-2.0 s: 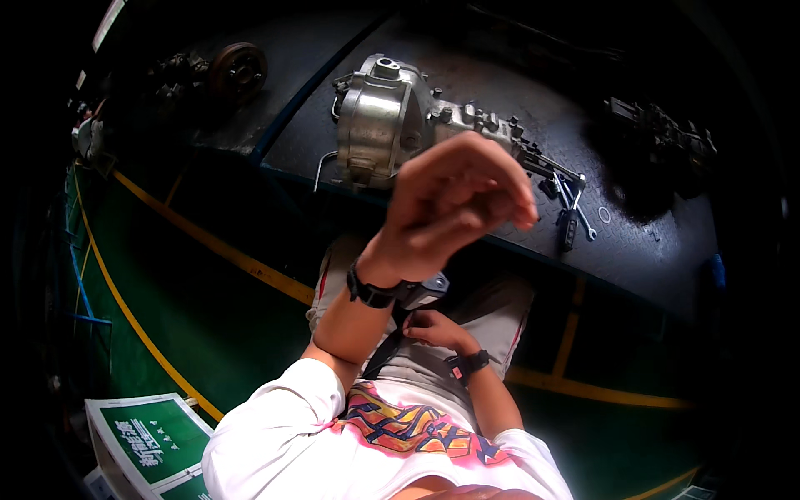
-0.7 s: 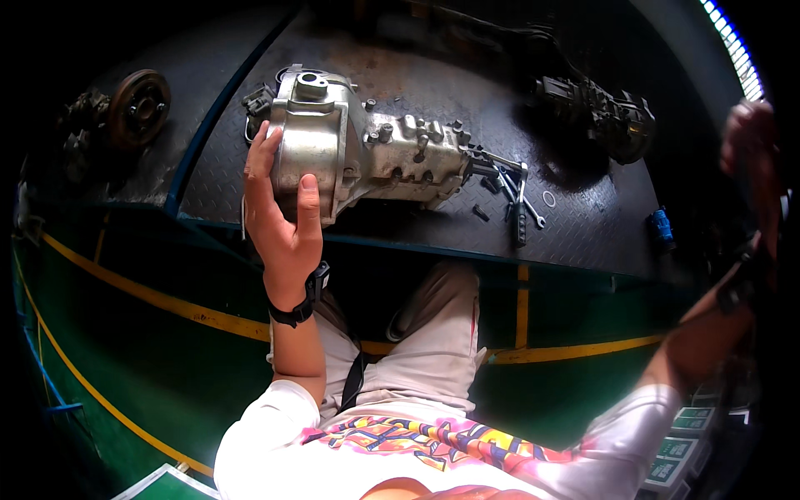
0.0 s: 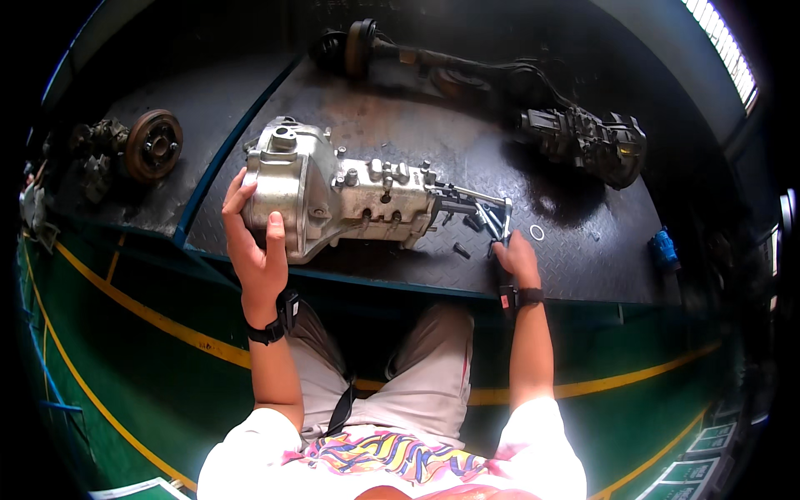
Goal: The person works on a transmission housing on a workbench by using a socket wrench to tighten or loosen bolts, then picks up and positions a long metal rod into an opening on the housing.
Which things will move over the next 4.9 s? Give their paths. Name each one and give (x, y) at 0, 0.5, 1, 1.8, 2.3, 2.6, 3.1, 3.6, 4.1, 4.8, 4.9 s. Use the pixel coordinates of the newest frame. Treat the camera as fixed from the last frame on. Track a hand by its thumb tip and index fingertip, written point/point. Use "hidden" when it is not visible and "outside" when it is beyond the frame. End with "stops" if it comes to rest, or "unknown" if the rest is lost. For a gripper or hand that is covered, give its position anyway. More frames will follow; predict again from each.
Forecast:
ratchet wrench handle with dark grip: (506, 230) (539, 226) (623, 287) (496, 313) (517, 255) (513, 251) (503, 240) stops
long chrome extension bar with socket: (476, 195) (494, 188) (563, 216) (417, 299) (420, 321) (467, 289) (495, 126) (465, 129) (454, 141) (459, 135) (462, 133)
left hand: (274, 214)/(254, 182) (285, 217)/(259, 184) (474, 237)/(488, 211) (377, 303)/(363, 296) (364, 320)/(356, 318) (394, 296)/(392, 302) (449, 133)/(444, 108) (533, 39)/(540, 48) (508, 51)/(511, 54) (513, 65)/(525, 58) (510, 69)/(525, 62)
right hand: (496, 245)/(511, 242) (524, 246)/(536, 238) (593, 314)/(612, 297) (488, 316)/(500, 287) (528, 267)/(517, 242) (492, 273)/(495, 220) (493, 116)/(491, 115) (477, 100)/(467, 100) (468, 108)/(455, 100) (456, 124)/(451, 115) (460, 123)/(453, 113)

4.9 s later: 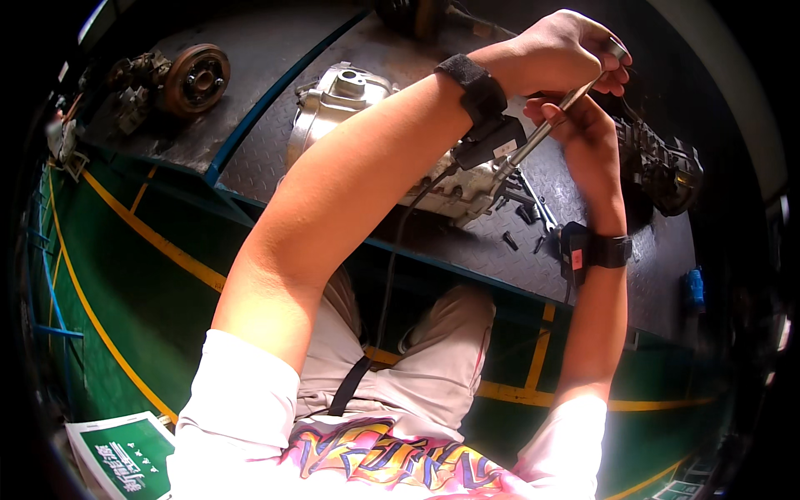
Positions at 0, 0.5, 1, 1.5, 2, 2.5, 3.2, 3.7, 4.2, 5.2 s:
ratchet wrench handle with dark grip: (556, 242) (566, 251) (572, 257) (699, 154) (688, 109) (681, 101) (679, 102) (678, 105) (645, 61) (666, 104)
long chrome extension bar with socket: (551, 120) (545, 132) (551, 115) (595, 95) (594, 97) (592, 98) (579, 102) (577, 104) (554, 119) (539, 129)
left hand: (615, 68)/(629, 66) (597, 59)/(608, 57) (597, 50)/(600, 57) (632, 73)/(640, 69) (623, 78)/(625, 38) (626, 78)/(618, 18) (639, 93)/(640, 37) (635, 90)/(639, 36) (623, 76)/(630, 63) (616, 57)/(612, 76)
right hand: (547, 109)/(541, 96) (548, 122)/(541, 110) (582, 277)/(593, 268) (686, 201)/(695, 192) (699, 171)/(707, 152) (697, 166)/(702, 140) (699, 168)/(702, 140) (691, 161)/(694, 136) (654, 91)/(654, 70) (670, 125)/(665, 97)

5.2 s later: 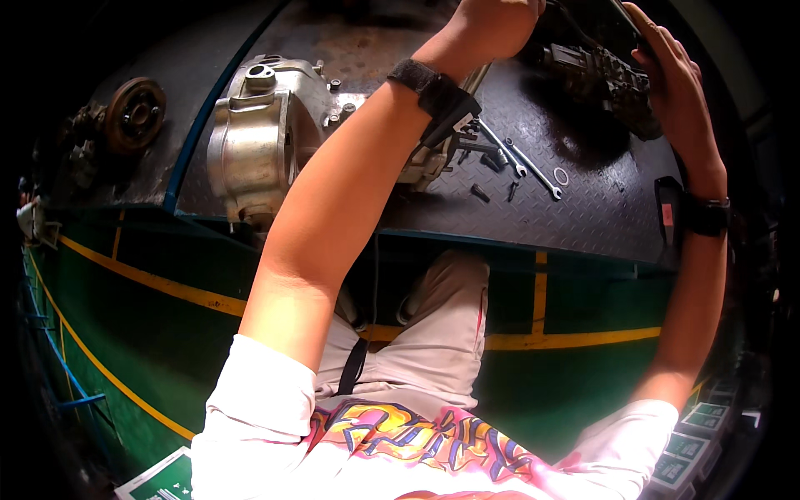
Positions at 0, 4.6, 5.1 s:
ratchet wrench handle with dark grip: (626, 20) (568, 182) (538, 205)
long chrome extension bar with socket: (481, 71) (494, 206) (443, 200)
left hand: outside (482, 209)/(476, 232) (446, 221)/(452, 214)
right hand: (635, 45)/(624, 15) (546, 183)/(557, 144) (536, 209)/(530, 182)

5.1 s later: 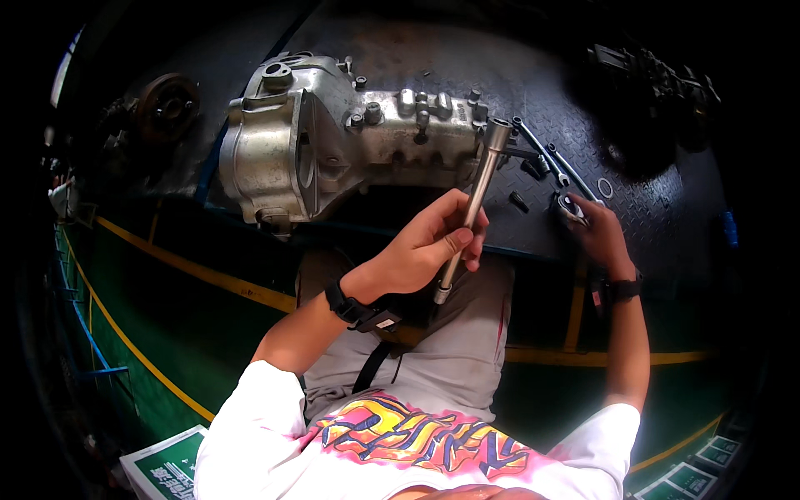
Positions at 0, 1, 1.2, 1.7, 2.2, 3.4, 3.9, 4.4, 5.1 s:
ratchet wrench handle with dark grip: (579, 217) (610, 253) (610, 253) (610, 253) (610, 253) (610, 253) (610, 253) hidden hidden
long chrome extension bar with socket: (472, 210) (539, 35) (527, 43) (545, 49) (562, 57) (525, 57) (528, 55) (536, 63) (542, 62)
left hand: (474, 233)/(482, 225) (546, 53)/(568, 43) (533, 57)/(550, 46) (537, 58)/(546, 44) (553, 74)/(551, 52) (537, 78)/(531, 64) (527, 74)/(533, 56) (526, 71)/(537, 59) (542, 80)/(546, 85)
right hand: (576, 222)/(571, 192) (500, 118)/(492, 100) (499, 120)/(492, 101) (511, 110)/(501, 94) (508, 93)/(514, 77) (492, 107)/(489, 88) (496, 118)/(492, 88) (510, 111)/(502, 84) (518, 113)/(518, 84)

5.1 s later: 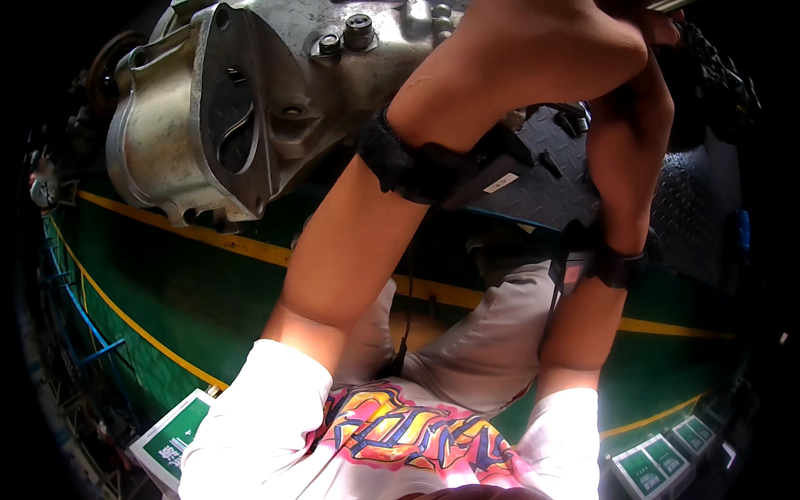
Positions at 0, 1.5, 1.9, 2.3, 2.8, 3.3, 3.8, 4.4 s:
long chrome extension bar with socket: (656, 10) outside (652, 4) outside outside (680, 22) hidden hidden
left hand: (674, 41)/(677, 50) (660, 26)/(672, 5) outside unknown
right hand: (591, 61)/(594, 22) (591, 83)/(595, 66) (580, 79)/(593, 42) (570, 66)/(581, 34) (564, 70)/(589, 28) (584, 71)/(598, 49) (570, 79)/(585, 40) (552, 80)/(581, 37)

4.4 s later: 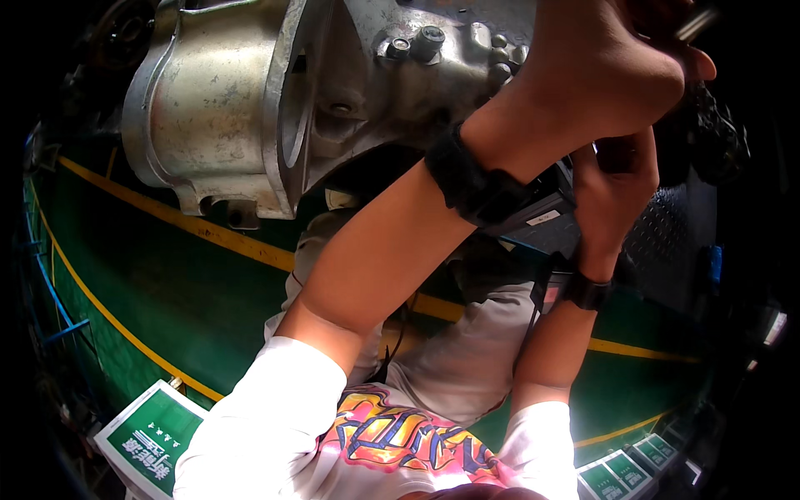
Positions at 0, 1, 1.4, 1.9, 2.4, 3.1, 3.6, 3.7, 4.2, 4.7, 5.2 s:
long chrome extension bar with socket: (685, 32) hidden hidden hidden hidden (578, 9) (573, 12) (575, 14) hidden hidden hidden
long thin metal bolt: hidden hidden hidden hidden hidden (574, 119) (610, 119) (581, 119) (607, 115) (648, 145) (555, 212)
right hand: (574, 122)/(608, 89) (572, 120)/(586, 92) (576, 121)/(595, 86) (585, 122)/(593, 93) (581, 120)/(604, 97) (579, 108)/(598, 93) (648, 124)/(663, 113) (583, 110)/(601, 90) (638, 108)/(653, 93) (677, 151)/(694, 144) (563, 226)/(572, 225)

